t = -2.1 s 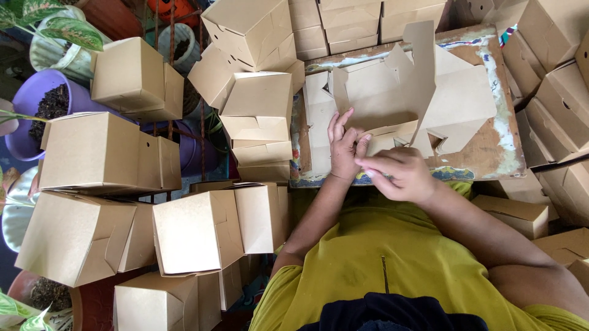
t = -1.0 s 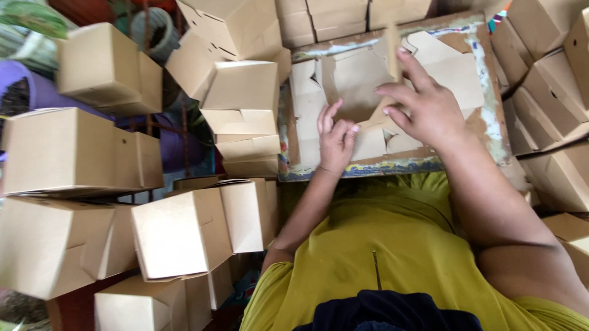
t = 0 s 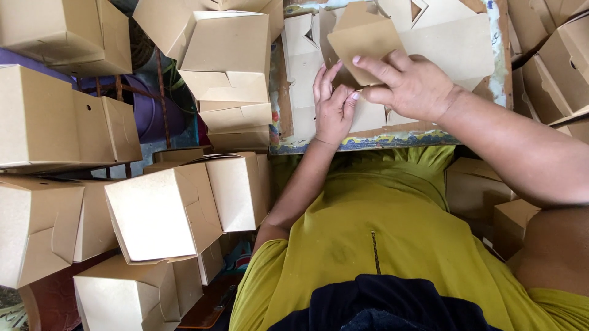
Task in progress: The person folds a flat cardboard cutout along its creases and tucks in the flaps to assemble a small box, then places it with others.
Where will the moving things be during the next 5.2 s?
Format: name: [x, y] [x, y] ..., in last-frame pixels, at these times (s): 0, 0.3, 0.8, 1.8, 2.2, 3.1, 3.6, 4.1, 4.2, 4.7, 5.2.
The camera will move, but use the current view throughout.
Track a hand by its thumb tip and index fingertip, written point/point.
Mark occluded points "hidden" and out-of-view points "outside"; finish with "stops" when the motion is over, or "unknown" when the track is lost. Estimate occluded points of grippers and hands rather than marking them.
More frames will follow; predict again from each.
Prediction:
brown cardboard box cutout: [364, 48] [372, 44] [369, 42] [368, 48] [373, 48] [369, 52] [371, 55] [370, 57] stops
left hand: [354, 93]/[352, 96] [356, 92]/[353, 96] [355, 88]/[347, 86] [356, 98]/[341, 70] [356, 99]/[340, 73] [357, 103]/[344, 91] [358, 106]/[345, 94] [356, 106]/[345, 95] [352, 105]/[344, 96] [356, 104]/[345, 94] [361, 108]/[340, 87]
right hand: [383, 85]/[366, 95] [371, 96]/[369, 55] [371, 89]/[375, 57] [374, 88]/[382, 60] [376, 88]/[413, 37] [398, 76]/[415, 31] [395, 83]/[411, 38] [391, 84]/[410, 39] [390, 85]/[408, 39] [385, 88]/[407, 39] [392, 84]/[417, 36]

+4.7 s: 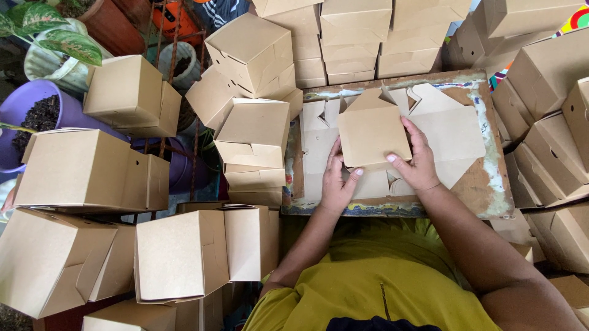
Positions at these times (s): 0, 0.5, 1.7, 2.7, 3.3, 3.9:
brown cardboard box cutout: [373, 131] [374, 134] [371, 131] [366, 127] [374, 121] [381, 146]
left hand: [362, 168]/[353, 159] [367, 172]/[349, 154] [342, 158]/[343, 144] [349, 158]/[324, 129] [359, 157]/[330, 127] [361, 176]/[338, 134]
right hand: [389, 157]/[405, 120] [393, 154]/[412, 118] [388, 153]/[401, 120] [380, 153]/[394, 118] [372, 140]/[397, 102] [404, 148]/[412, 117]

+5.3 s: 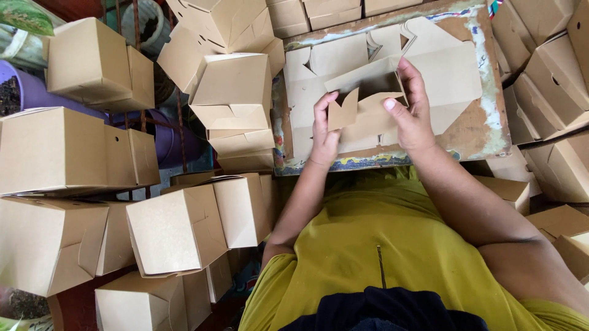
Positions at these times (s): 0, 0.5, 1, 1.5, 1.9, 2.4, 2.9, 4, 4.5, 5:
left hand: [340, 121]/[334, 95] [363, 121]/[341, 102] [344, 117]/[332, 98] [345, 113]/[334, 105] [348, 112]/[336, 100] [341, 120]/[327, 106] [335, 110]/[315, 101] [337, 112]/[336, 102] [346, 126]/[342, 121] [353, 139]/[354, 107]
right hand: [389, 100]/[401, 61] [393, 96]/[401, 59] [376, 105]/[385, 68] [396, 77]/[400, 51] [391, 77]/[394, 51] [402, 76]/[429, 37] [401, 88]/[408, 79] [394, 94]/[401, 103] [399, 90]/[407, 79] [383, 99]/[388, 92]

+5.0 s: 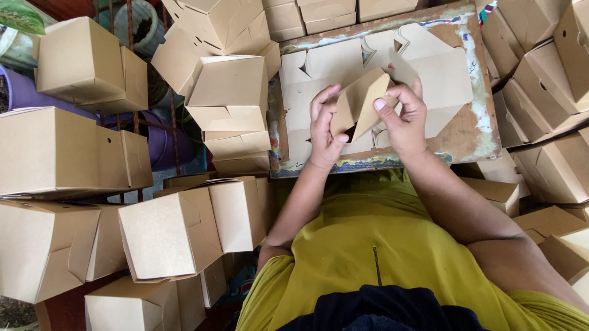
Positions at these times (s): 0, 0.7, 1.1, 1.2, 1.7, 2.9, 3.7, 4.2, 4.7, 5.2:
brown cardboard box cutout: [361, 103] [363, 104] [363, 105] [363, 106] [359, 102] [351, 115] [359, 112] [360, 112] [359, 115] [364, 121]
left hand: [348, 139]/[348, 108] [350, 146]/[351, 109] [357, 133]/[348, 113] [356, 132]/[347, 112] [344, 126]/[342, 107] [327, 133]/[335, 136] [330, 132]/[340, 142] [331, 126]/[324, 123] [337, 125]/[311, 108] [356, 133]/[342, 102]
right hand: [377, 101]/[382, 94] [388, 95]/[396, 104] [402, 93]/[398, 109] [418, 91]/[393, 110] [377, 100]/[395, 101] [378, 128]/[368, 125] [354, 111]/[350, 67] [352, 99]/[352, 64] [348, 105]/[340, 78] [374, 72]/[367, 57]

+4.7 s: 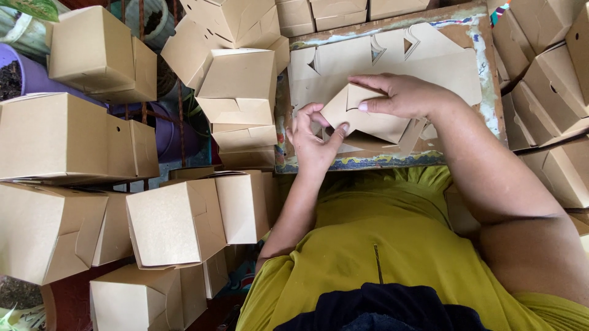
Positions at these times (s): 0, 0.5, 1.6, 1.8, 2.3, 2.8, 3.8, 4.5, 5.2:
brown cardboard box cutout: [368, 118] [373, 124] [379, 120] [377, 118] [373, 101] [365, 105] [360, 109] [357, 125] [356, 126]
left hand: [345, 127]/[320, 110] [364, 136]/[352, 105] [383, 147]/[365, 126] [390, 149]/[361, 131] [370, 131]/[358, 123] [373, 131]/[352, 122] [361, 133]/[349, 107] [342, 115]/[330, 89] [342, 125]/[335, 96]
right hand: [357, 108]/[350, 80] [386, 76]/[379, 60] [398, 107]/[392, 109] [396, 109]/[401, 105] [359, 147]/[355, 111] [360, 128]/[378, 96] [373, 110]/[385, 114] [366, 134]/[381, 136] [355, 142]/[372, 144]

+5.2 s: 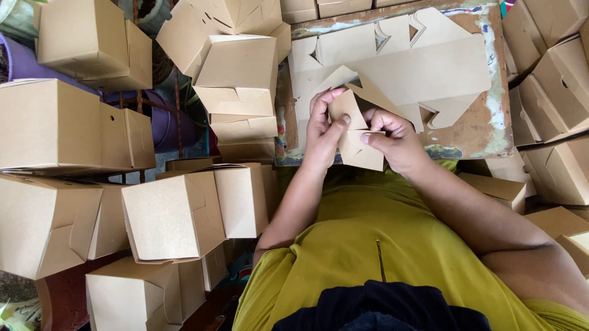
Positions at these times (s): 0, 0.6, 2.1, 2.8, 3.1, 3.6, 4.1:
brown cardboard box cutout: [359, 121] [357, 122] [368, 105] [377, 120] [388, 128] [375, 139] [370, 140]
left hand: [345, 120]/[338, 90] [345, 120]/[334, 95] [385, 147]/[375, 99] [358, 145]/[365, 111] [350, 152]/[369, 123] [335, 140]/[355, 115] [336, 138]/[350, 118]
right hand: [358, 138]/[375, 141] [362, 135]/[374, 140] [378, 111]/[378, 75] [401, 124]/[391, 126] [404, 99]/[377, 77] [399, 140]/[365, 113] [395, 133]/[374, 132]

